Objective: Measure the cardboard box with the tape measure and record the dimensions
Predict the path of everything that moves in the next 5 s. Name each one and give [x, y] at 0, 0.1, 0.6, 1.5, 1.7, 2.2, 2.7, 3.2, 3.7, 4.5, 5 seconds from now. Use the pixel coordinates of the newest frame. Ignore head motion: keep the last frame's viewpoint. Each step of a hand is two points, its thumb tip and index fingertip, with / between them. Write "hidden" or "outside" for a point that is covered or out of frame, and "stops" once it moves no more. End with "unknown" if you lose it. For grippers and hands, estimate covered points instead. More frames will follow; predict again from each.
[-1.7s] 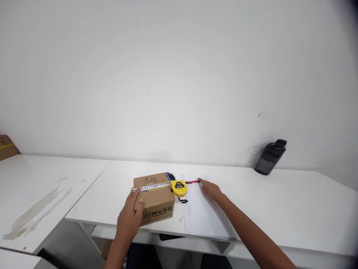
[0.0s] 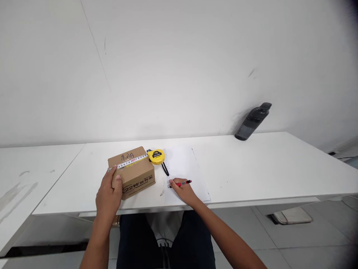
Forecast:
brown cardboard box with yellow tape: [132, 171] [132, 171] [132, 171] [132, 171] [132, 171] [132, 171] [132, 171] [139, 176] [139, 178] [137, 181] [132, 180]
yellow tape measure: [157, 156] [157, 156] [157, 156] [157, 156] [157, 156] [157, 156] [155, 169] [159, 197] [155, 197] [171, 172] [158, 155]
red and black pen: [181, 184] [181, 183] [182, 182] [183, 182] [183, 182] [171, 187] [165, 190] [147, 198] stops
left hand: [117, 176]/[116, 167] [117, 176]/[116, 167] [117, 177]/[117, 168] [117, 178]/[116, 168] [117, 178]/[116, 168] [115, 181]/[115, 170] [112, 182]/[115, 170] [139, 191]/[129, 176] [134, 189]/[129, 173] [118, 186]/[108, 175] [113, 186]/[104, 169]
right hand: [171, 180]/[175, 190] [171, 180]/[175, 190] [172, 179]/[177, 188] [174, 178]/[177, 188] [173, 178]/[178, 188] [181, 180]/[178, 172] [164, 172]/[153, 165] [157, 196]/[160, 183] [153, 195]/[153, 181] [170, 176]/[175, 160] [162, 156]/[156, 149]

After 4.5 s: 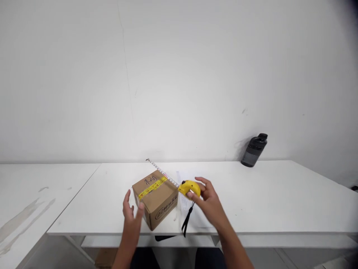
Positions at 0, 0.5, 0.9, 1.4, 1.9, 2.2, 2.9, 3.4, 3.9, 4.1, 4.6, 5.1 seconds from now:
brown cardboard box with yellow tape: [156, 198] [153, 195] [150, 191] [135, 198] [132, 192] stops
yellow tape measure: [190, 188] [175, 173] [194, 192] [163, 178] [166, 174] [172, 203] [168, 205] stops
red and black pen: [182, 196] [182, 196] [182, 196] [182, 196] [182, 196] [182, 196] [201, 184] [214, 198] [209, 197] stops
left hand: [140, 200]/[130, 190] [136, 199]/[129, 183] [152, 201]/[147, 182] [121, 223]/[118, 211] [122, 228]/[120, 217] [125, 225]/[110, 216] [175, 226]/[170, 205] [175, 218]/[161, 191] [173, 212]/[162, 191] stops
right hand: [189, 192]/[192, 179] [179, 174]/[173, 168] [200, 190]/[195, 186] [164, 180]/[160, 171] [169, 173]/[168, 168] [173, 197]/[174, 192] [193, 190]/[191, 191] [189, 202]/[189, 213] [189, 203]/[190, 214] [190, 203]/[190, 214] [190, 202]/[192, 214] [191, 202]/[194, 214]

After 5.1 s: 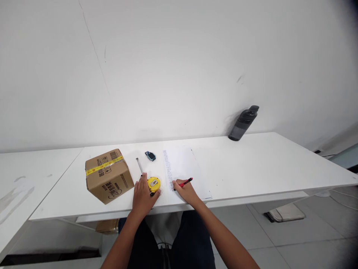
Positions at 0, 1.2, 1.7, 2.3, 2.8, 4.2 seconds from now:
brown cardboard box with yellow tape: [109, 176] [109, 176] [109, 176] [109, 176] [109, 179] [86, 186]
yellow tape measure: [153, 185] [154, 197] [127, 155] [116, 174] [138, 167] [148, 204]
red and black pen: [183, 184] [156, 176] stops
left hand: [157, 189]/[146, 173] [152, 202]/[150, 189] [86, 211]/[51, 203] [85, 246]/[67, 239] [104, 194]/[95, 179] [141, 223]/[137, 203]
right hand: [174, 180]/[177, 190] [168, 183]/[169, 172] [130, 161]/[124, 150] [114, 173]/[113, 162] [134, 172]/[140, 155] [147, 208]/[148, 192]

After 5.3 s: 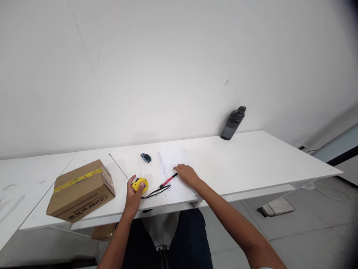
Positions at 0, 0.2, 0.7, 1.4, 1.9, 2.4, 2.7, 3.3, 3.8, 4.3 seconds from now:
yellow tape measure: [140, 185] [140, 187] [141, 189] [140, 189] [141, 190] [140, 191] [138, 192] [138, 192] [138, 191] [142, 193]
red and black pen: [169, 179] [168, 179] [179, 175] [184, 186] [177, 187] [178, 188] [179, 188] stops
left hand: [142, 182]/[135, 176] [142, 183]/[137, 179] [145, 186]/[141, 181] [143, 188]/[144, 183] [147, 188]/[145, 186] [146, 188]/[144, 187] [142, 186]/[144, 187] [141, 187]/[143, 187] [142, 186]/[143, 186] [147, 189]/[147, 188]
right hand: [181, 173]/[174, 171] [182, 176]/[175, 174] [182, 173]/[177, 174] [172, 179]/[169, 184] [167, 184]/[173, 193] [168, 186]/[175, 195] [167, 185]/[175, 194] [169, 185]/[176, 194] stops

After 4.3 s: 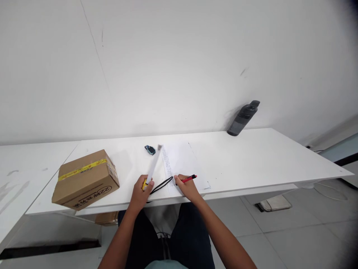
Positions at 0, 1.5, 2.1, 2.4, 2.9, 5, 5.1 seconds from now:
brown cardboard box with yellow tape: [86, 179] [92, 181] [98, 178] [99, 179] [100, 179] hidden [113, 176]
yellow tape measure: [147, 184] [96, 195] [108, 194] [111, 201] [106, 193] [124, 184] [123, 185]
red and black pen: [186, 179] [160, 163] stops
left hand: [152, 180]/[151, 180] [74, 192]/[64, 183] [84, 186]/[77, 178] stops
right hand: [175, 175]/[180, 185] [94, 199]/[90, 184] [108, 199]/[103, 185] [111, 204]/[106, 189] [102, 195]/[102, 180] [123, 185]/[120, 172] [121, 186]/[119, 173]

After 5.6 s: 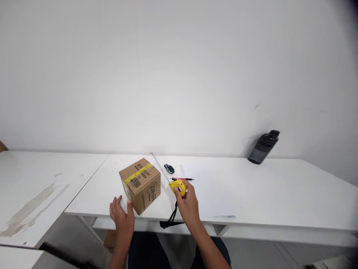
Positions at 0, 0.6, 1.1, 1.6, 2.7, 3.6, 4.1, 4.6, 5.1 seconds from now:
yellow tape measure: [178, 188] [171, 205] [174, 200] [175, 198] [175, 199] [175, 198] [175, 201] [174, 202] [175, 209]
red and black pen: [182, 179] [182, 179] [184, 174] [216, 205] [212, 205] [212, 203] [213, 205] [209, 206] [187, 184]
left hand: [129, 200]/[122, 196] [171, 200]/[172, 199] [177, 200]/[174, 197] [178, 199]/[174, 191] [178, 200]/[174, 193] [178, 199]/[175, 193] [177, 199]/[174, 193] [177, 200]/[174, 195] [170, 208]/[174, 197]
right hand: [178, 188]/[181, 181] [179, 209]/[177, 202] [190, 176]/[189, 175] [201, 193]/[197, 199] [196, 199]/[206, 209] [198, 198]/[208, 207] [198, 197]/[208, 207] [199, 194]/[196, 196] [186, 213]/[181, 195]

